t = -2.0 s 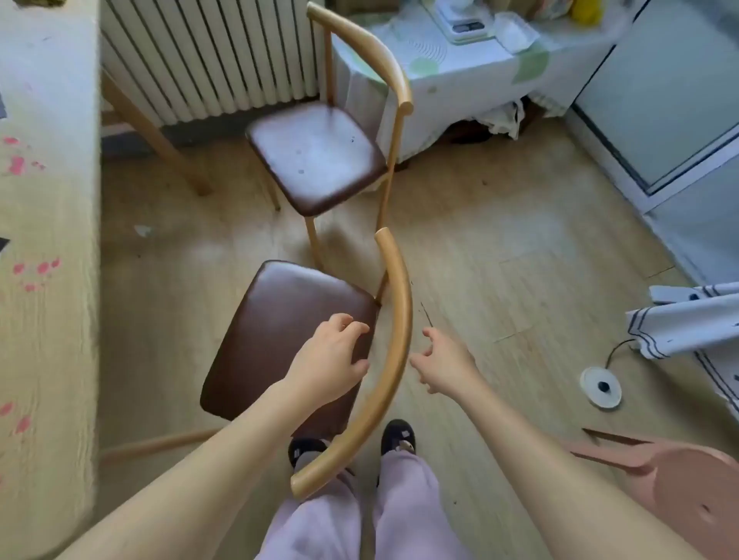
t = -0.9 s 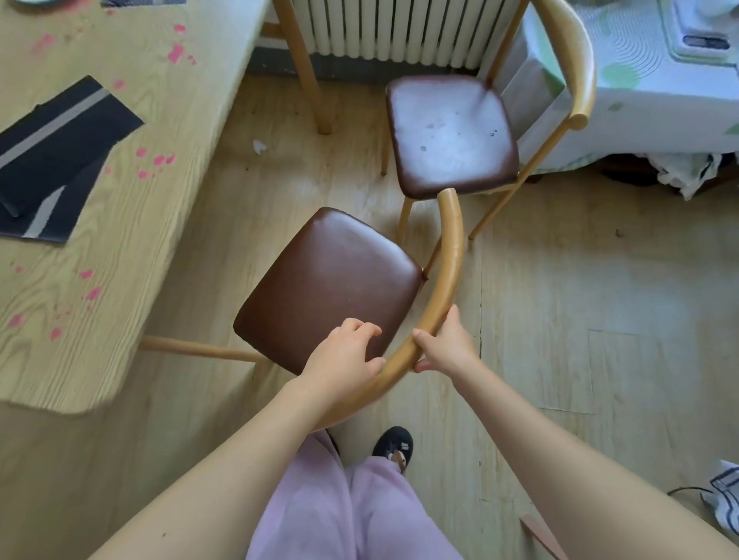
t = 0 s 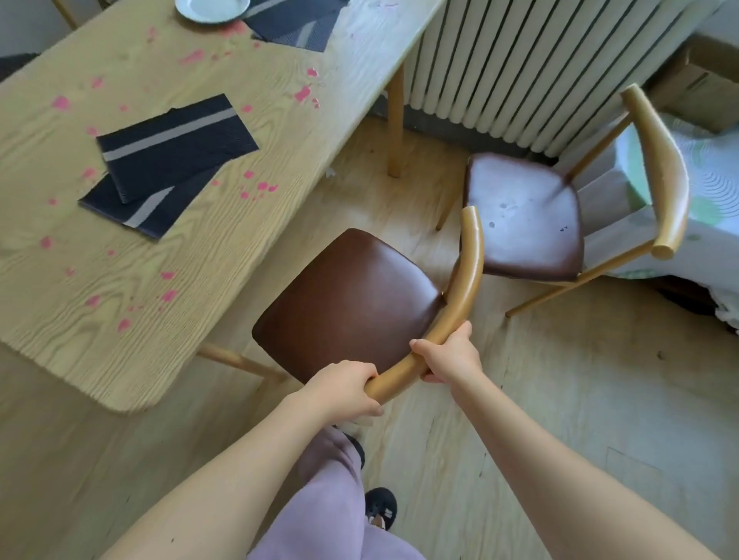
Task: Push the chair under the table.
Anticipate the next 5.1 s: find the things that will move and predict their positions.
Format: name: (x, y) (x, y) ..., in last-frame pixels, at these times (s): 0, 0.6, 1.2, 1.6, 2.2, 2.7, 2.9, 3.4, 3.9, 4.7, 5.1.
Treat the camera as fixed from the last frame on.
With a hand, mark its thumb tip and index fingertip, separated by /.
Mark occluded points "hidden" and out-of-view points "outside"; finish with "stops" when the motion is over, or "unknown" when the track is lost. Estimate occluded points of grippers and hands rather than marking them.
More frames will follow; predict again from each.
wooden chair with brown seat: (356, 312) (318, 242) (318, 233) (315, 242) (317, 239) (315, 244) (351, 182) stops
left hand: (385, 407)/(375, 392) (331, 311)/(329, 302) (332, 293)/(322, 284) (308, 306)/(302, 296) (301, 304)/(294, 299) (301, 316)/(291, 305) (322, 277)/(311, 258) (461, 201)/(460, 179) (622, 173)/(629, 143) (680, 131)/(686, 111) (669, 153)/(668, 141)
right hand: (413, 339)/(456, 323) (359, 245)/(382, 246) (349, 239)/(364, 230) (336, 260)/(352, 253) (334, 254)/(353, 247) (327, 258)/(349, 255) (345, 238)/(372, 233) (503, 207)/(494, 201) (661, 186)/(647, 180) (710, 137)/(697, 131) (692, 179)/(694, 179)

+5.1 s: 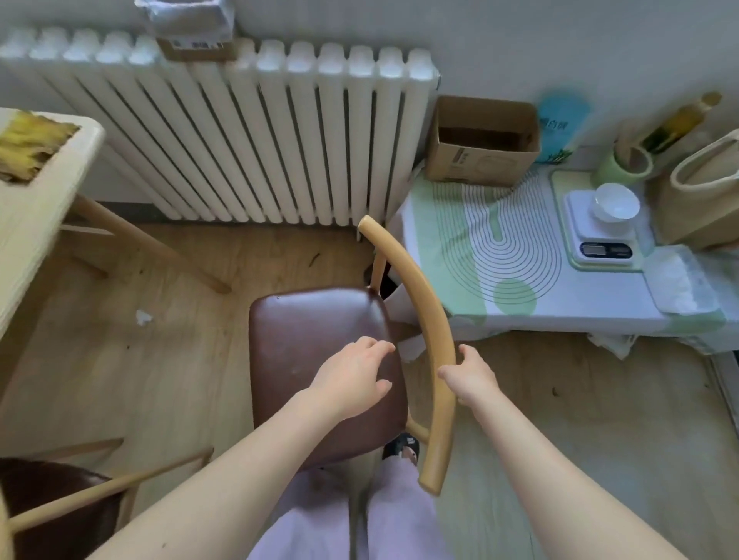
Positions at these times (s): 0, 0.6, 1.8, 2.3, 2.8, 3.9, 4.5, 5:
wooden chair with brown seat: (60, 510) (60, 510) (60, 510) (60, 510) (60, 510) (60, 510) outside outside
wooden chair with brown seat: (335, 358) (313, 352) (161, 338) (104, 345) (83, 343) outside outside outside
left hand: (388, 375)/(394, 340) (369, 365)/(366, 333) (200, 390)/(199, 366) (154, 406)/(157, 383) (128, 396)/(133, 377) (34, 414)/(23, 397) outside outside
right hand: (443, 369)/(457, 344) (420, 366)/(426, 353) (242, 367)/(248, 366) (208, 332)/(218, 335) (182, 331)/(188, 333) (107, 355)/(121, 360) (10, 471)/(5, 480) (9, 500)/(6, 515)

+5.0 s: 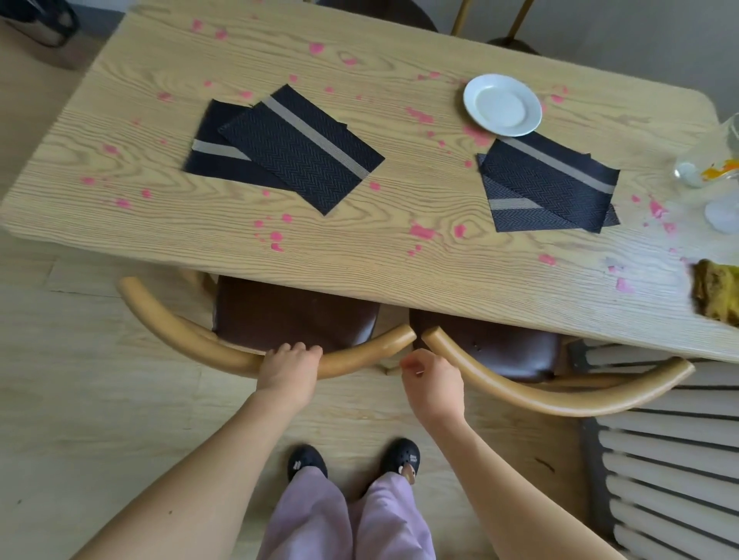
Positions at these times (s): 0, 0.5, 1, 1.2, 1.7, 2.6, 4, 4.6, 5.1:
wooden chair with brown seat: (289, 321) (303, 314) stops
left hand: (309, 370)/(317, 350) (327, 353)/(332, 314) (222, 274)/(218, 229) (139, 249)/(139, 201) outside outside outside outside outside
right hand: (414, 371)/(398, 363) (393, 338)/(377, 329) (284, 258)/(258, 258) (207, 232)/(179, 234) outside outside outside outside outside

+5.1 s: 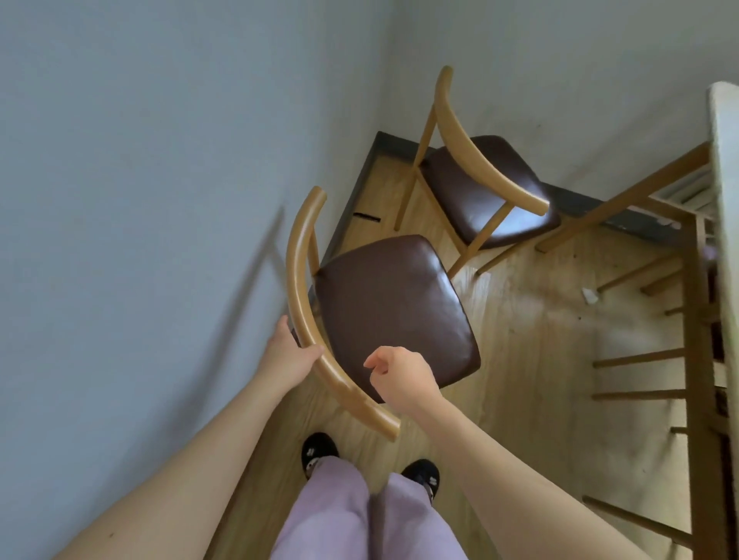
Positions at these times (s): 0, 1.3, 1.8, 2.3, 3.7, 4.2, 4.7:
wooden chair with brown seat: (387, 312) (444, 337) (492, 359) (548, 383) (596, 420) (599, 417) (603, 420)
left hand: (322, 345)/(285, 311) (403, 361)/(376, 319) (466, 379)/(441, 340) (540, 400)/(506, 358) (628, 389)/(606, 378) (635, 373)/(625, 367) (644, 372)/(620, 340)
right hand: (385, 370)/(366, 361) (423, 414)/(429, 421) (486, 437)/(489, 441) (553, 457)/(553, 461) (636, 463)/(637, 445) (633, 443)/(636, 436) (641, 433)/(642, 430)

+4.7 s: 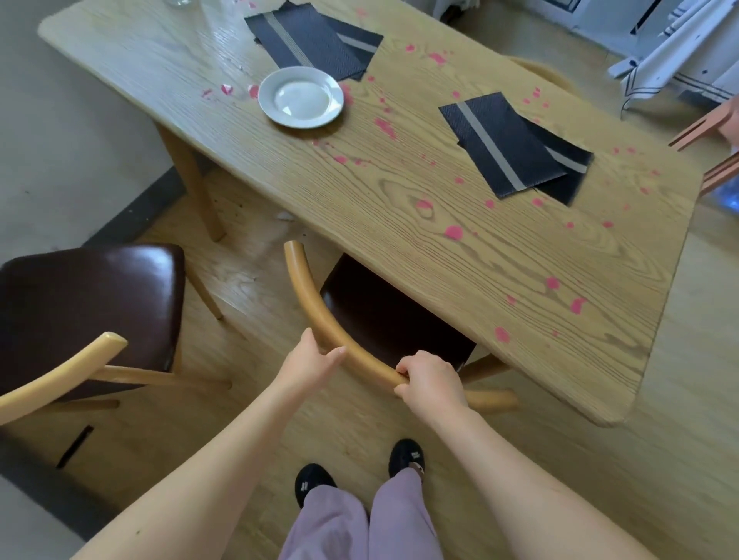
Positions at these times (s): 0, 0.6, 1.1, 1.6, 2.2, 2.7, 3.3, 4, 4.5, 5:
wooden chair with brown seat: (387, 323) (307, 270) stops
wooden chair with brown seat: (90, 318) (90, 318) (90, 318) (90, 318) (93, 321) (100, 311) (149, 279) (188, 251) (193, 244) (195, 233)
left hand: (345, 344)/(312, 329) (162, 347)/(155, 324) outside outside outside outside outside (17, 252)/outside (25, 230)/outside (40, 219)/(32, 214)
right hand: (399, 379)/(397, 368) (220, 345)/(214, 339) (17, 339)/(8, 346) outside outside outside outside/(26, 349) (72, 307)/(76, 299) (79, 301)/(88, 291) (87, 287)/(99, 278)

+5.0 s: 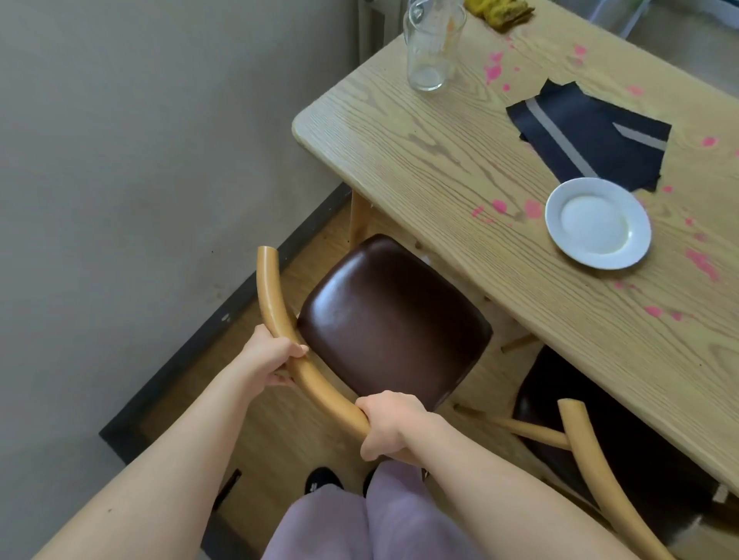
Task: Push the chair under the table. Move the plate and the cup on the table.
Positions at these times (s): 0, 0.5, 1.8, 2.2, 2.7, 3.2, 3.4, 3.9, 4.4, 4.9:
wooden chair with brown seat: (390, 323) (381, 333) (421, 306) (425, 305) (425, 318) stops
small white plate: (598, 223) (598, 223) (598, 223) (598, 223) (598, 223) (598, 223) (598, 223) (596, 223) (583, 235) (563, 222)
left hand: (306, 353)/(284, 334) (296, 370)/(286, 364) (381, 307)/(374, 307) (385, 299)/(378, 303) (392, 274)/(368, 259) (541, 253)/(531, 222) (577, 247)/(564, 219) (575, 211)/(558, 192) (570, 189)/(554, 174) (551, 184)/(540, 173)
right hand: (367, 450)/(363, 426) (365, 458)/(357, 439) (456, 382)/(450, 356) (460, 378)/(453, 353) (489, 345)/(476, 321) (623, 292)/(590, 269) (668, 286)/(635, 263) (658, 254)/(647, 229) (648, 236)/(659, 218) (624, 214)/(633, 206)

